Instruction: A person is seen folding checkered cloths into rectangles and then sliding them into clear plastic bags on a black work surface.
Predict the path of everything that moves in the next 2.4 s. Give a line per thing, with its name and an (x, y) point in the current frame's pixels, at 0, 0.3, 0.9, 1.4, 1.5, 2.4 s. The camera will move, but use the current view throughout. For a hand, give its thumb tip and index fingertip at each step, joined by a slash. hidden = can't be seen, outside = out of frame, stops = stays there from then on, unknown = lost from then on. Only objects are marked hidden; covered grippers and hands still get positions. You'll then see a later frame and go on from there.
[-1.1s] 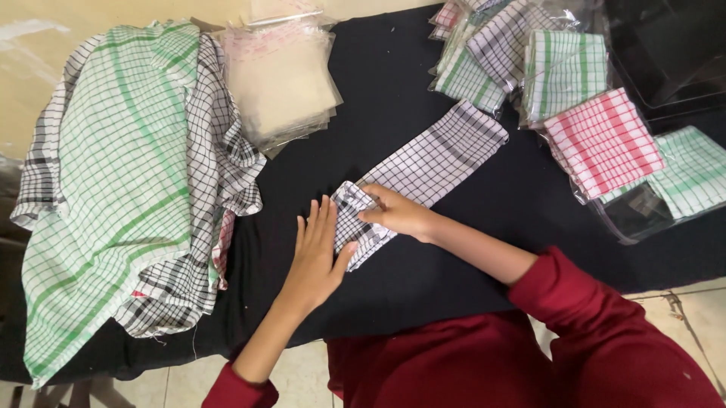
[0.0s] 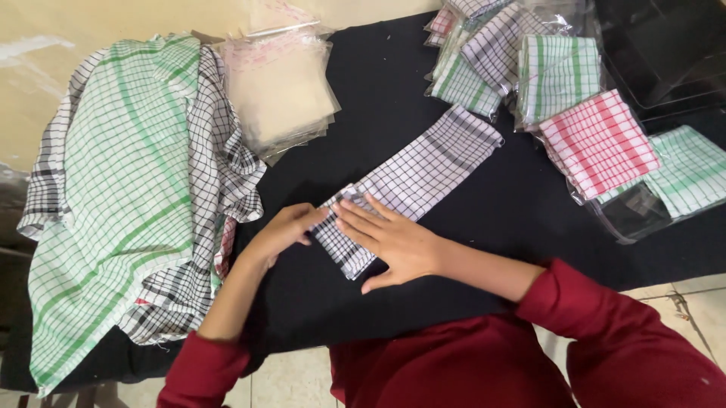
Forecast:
black and white checkered cloth: (406, 190) (389, 202) (411, 179) (418, 175) stops
left hand: (327, 210)/(322, 225) (309, 224)/(321, 238) (361, 183)/(357, 173) (402, 208)/(387, 173) (405, 206)/(390, 175) (359, 188)/(364, 166)
right hand: (360, 294)/(335, 222) (353, 270)/(332, 229) (391, 203)/(382, 196) (396, 187)/(390, 193) (407, 192)/(401, 201) (417, 240)/(412, 186)

